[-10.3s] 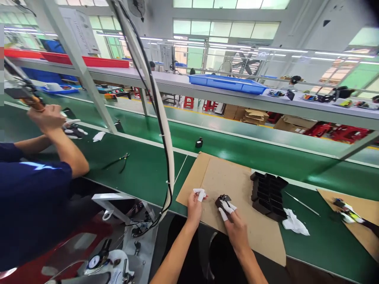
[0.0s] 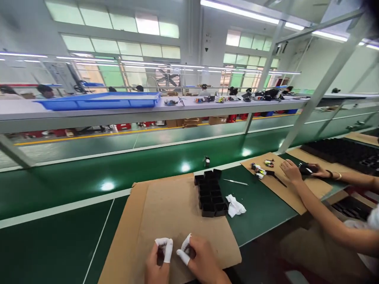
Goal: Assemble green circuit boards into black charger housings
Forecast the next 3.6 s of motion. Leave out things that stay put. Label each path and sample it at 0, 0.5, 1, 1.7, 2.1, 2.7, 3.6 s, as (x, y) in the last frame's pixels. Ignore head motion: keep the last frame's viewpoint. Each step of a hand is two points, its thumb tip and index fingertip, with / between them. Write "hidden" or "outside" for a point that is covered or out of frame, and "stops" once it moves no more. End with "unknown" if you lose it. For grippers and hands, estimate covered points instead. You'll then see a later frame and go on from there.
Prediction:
black charger with open plug cover: (207, 162) (207, 162) (194, 165) (105, 181) stops
left hand: (171, 241)/(168, 242) (166, 240)/(168, 244) (165, 240)/(167, 246) (174, 242)/(172, 243) (176, 242)/(173, 243) (176, 239)/(175, 240) (126, 251)/(119, 238)
right hand: (176, 252)/(184, 257) (200, 166)/(204, 167) (193, 159)/(195, 156) (240, 209)/(240, 201) (232, 217)/(231, 213) (204, 235)/(205, 236) (158, 258)/(157, 235)

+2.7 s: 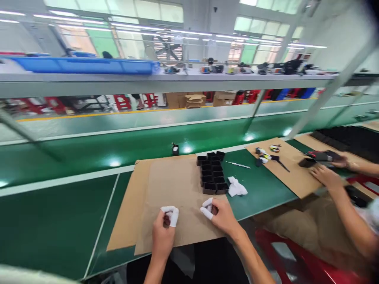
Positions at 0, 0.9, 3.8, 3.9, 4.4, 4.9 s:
black charger housing: hidden hidden hidden (199, 219) (169, 276) (166, 279)
green circuit board with plug cover: hidden hidden (245, 164) (230, 181) (173, 253) (172, 257)
left hand: (177, 211)/(176, 212) (131, 218)/(125, 208) unknown
right hand: (204, 209)/(205, 209) (161, 225)/(160, 207) (244, 162)/(242, 155) (227, 184)/(226, 169) (181, 264)/(157, 271) (172, 281)/(170, 250)

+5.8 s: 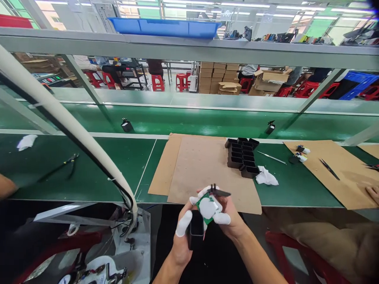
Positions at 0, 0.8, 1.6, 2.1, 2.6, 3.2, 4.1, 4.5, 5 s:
black charger housing: (196, 230) (189, 224) (203, 223) (211, 234) (208, 233) (207, 234) (203, 231) (207, 231) (206, 232)
green circuit board with plug cover: (207, 207) (234, 213) (236, 220) (227, 234) (221, 234) (217, 234) (215, 225) (221, 232) (215, 233)
left hand: (190, 212)/(201, 202) (180, 206)/(197, 210) (212, 240)/(196, 203) (217, 244)/(207, 208) (218, 243)/(210, 209) (215, 243)/(209, 210) (220, 246)/(207, 208) stops
right hand: (215, 221)/(204, 193) (240, 226)/(237, 199) (245, 236)/(238, 201) (227, 282)/(228, 217) (219, 268)/(221, 221) (211, 261)/(216, 221) (215, 245)/(221, 214) (222, 260)/(224, 221) (215, 265)/(219, 222)

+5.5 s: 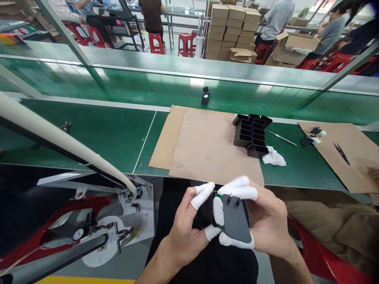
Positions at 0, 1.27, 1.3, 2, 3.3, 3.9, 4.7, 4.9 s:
black charger housing: (208, 209) (204, 213) (204, 210) (204, 181) (183, 147) (181, 147) (170, 151) (169, 150)
green circuit board with plug cover: (220, 211) (203, 191) (204, 189) (211, 194) (181, 142) (178, 143) (167, 147) (159, 145)
left hand: (218, 221)/(211, 187) (188, 207)/(199, 189) (187, 202)/(199, 187) (205, 190)/(192, 173) (184, 151)/(185, 147) (182, 150)/(182, 146) (174, 155)/(171, 151) (168, 151)/(163, 147)
right hand: (217, 236)/(225, 200) (215, 227)/(218, 194) (214, 226)/(218, 192) (214, 187)/(214, 165) (216, 147)/(212, 148) stops

